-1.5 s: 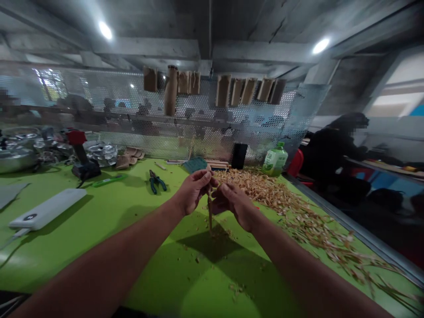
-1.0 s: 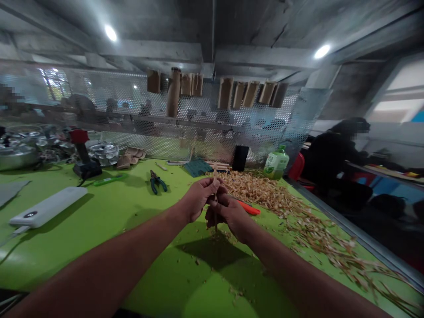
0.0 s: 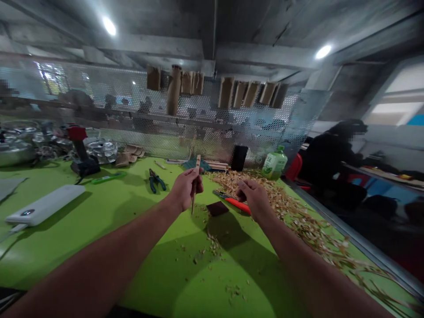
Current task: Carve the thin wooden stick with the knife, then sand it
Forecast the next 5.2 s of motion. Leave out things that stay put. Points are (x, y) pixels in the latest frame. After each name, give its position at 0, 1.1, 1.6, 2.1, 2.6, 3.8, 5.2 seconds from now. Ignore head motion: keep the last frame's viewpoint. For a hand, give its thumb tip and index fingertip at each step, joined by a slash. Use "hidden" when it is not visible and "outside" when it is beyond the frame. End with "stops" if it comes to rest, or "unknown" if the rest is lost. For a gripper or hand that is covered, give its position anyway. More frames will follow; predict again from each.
thin wooden stick: (195, 184) (195, 185) (194, 186) (194, 188) (195, 195) (204, 197) (209, 206)
dark sandpaper square: (217, 208) (217, 208) (217, 208) (217, 208) (219, 211) (224, 194) (235, 187)
left hand: (199, 170)/(203, 170) (200, 172)/(203, 173) (200, 174)/(204, 174) (200, 175)/(204, 176) (205, 178)/(208, 182) (220, 197)/(218, 200) (226, 198)/(225, 194)

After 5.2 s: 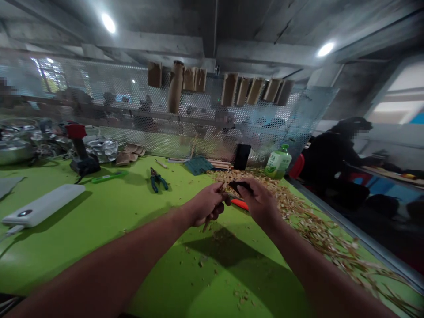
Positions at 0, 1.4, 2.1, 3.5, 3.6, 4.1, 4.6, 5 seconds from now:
thin wooden stick: (213, 207) (220, 198) (218, 188) (213, 193) (214, 198) (213, 192) (215, 194) (219, 202)
dark sandpaper square: (239, 186) (233, 188) (237, 191) (246, 180) (241, 185) (243, 184) (241, 185) (234, 186)
left hand: (230, 198)/(229, 194) (234, 196)/(231, 191) (231, 191)/(229, 184) (227, 187)/(225, 185) (228, 191)/(225, 191) (227, 187)/(226, 183) (227, 188)/(225, 186) (233, 194)/(232, 194)
right hand: (240, 187)/(236, 184) (233, 189)/(228, 189) (236, 189)/(233, 191) (242, 183)/(238, 183) (240, 185)/(234, 181) (241, 185)/(236, 185) (239, 186)/(234, 187) (235, 189)/(229, 186)

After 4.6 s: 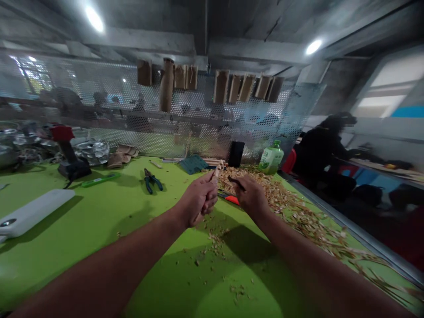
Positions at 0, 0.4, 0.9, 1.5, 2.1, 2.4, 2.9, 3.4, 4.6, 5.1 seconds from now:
thin wooden stick: (209, 192) (214, 200) (214, 197) (212, 196) (208, 190) (214, 198) (209, 188) (215, 201) (214, 201) (212, 197)
dark sandpaper square: (236, 182) (229, 183) (236, 182) (237, 183) (237, 184) (227, 185) (235, 181) (227, 184) (229, 184) (234, 183)
left hand: (222, 185)/(220, 183) (227, 192)/(227, 191) (227, 185)/(225, 194) (225, 189)/(227, 191) (218, 182)/(221, 178) (224, 189)/(227, 192) (217, 181)/(219, 175) (225, 185)/(226, 187) (226, 189)/(229, 187) (227, 187)/(227, 179)

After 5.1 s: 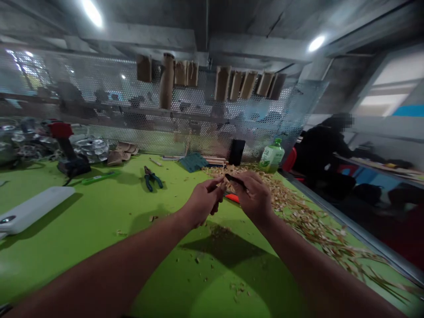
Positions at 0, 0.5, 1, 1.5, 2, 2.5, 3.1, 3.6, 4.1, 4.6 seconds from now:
thin wooden stick: (213, 195) (215, 198) (215, 189) (213, 200) (203, 198) (206, 201) (203, 176) (199, 194) (237, 206) (236, 188)
dark sandpaper square: (235, 181) (237, 180) (244, 178) (244, 180) (227, 189) (229, 189) (226, 190) (217, 213) (217, 213) (221, 218)
left hand: (228, 185)/(228, 178) (231, 189)/(228, 179) (226, 186)/(228, 185) (228, 183)/(226, 185) (220, 183)/(215, 184) (224, 188)/(221, 189) (216, 177)/(212, 184) (207, 172)/(208, 177) (220, 183)/(226, 189) (218, 223)/(221, 214)
right hand: (234, 182)/(229, 178) (234, 181)/(228, 179) (240, 178)/(236, 177) (238, 180)/(241, 179) (227, 186)/(224, 187) (222, 190)/(224, 190) (224, 192)/(222, 189) (223, 205)/(223, 193) (222, 199)/(217, 195) (228, 180)/(228, 185)

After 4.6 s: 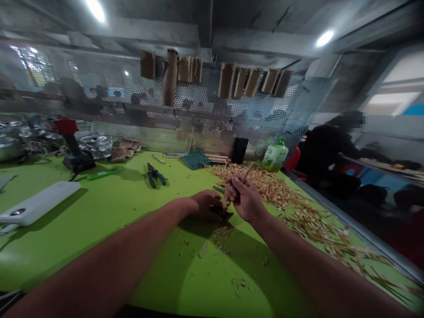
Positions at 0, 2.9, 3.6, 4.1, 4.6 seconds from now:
thin wooden stick: (238, 186) (243, 195) (238, 193) (264, 181) (237, 183)
right hand: (231, 178)/(230, 183) (226, 190)/(219, 187) (222, 191)/(216, 189) (247, 176)/(240, 171) (225, 176)/(224, 184)

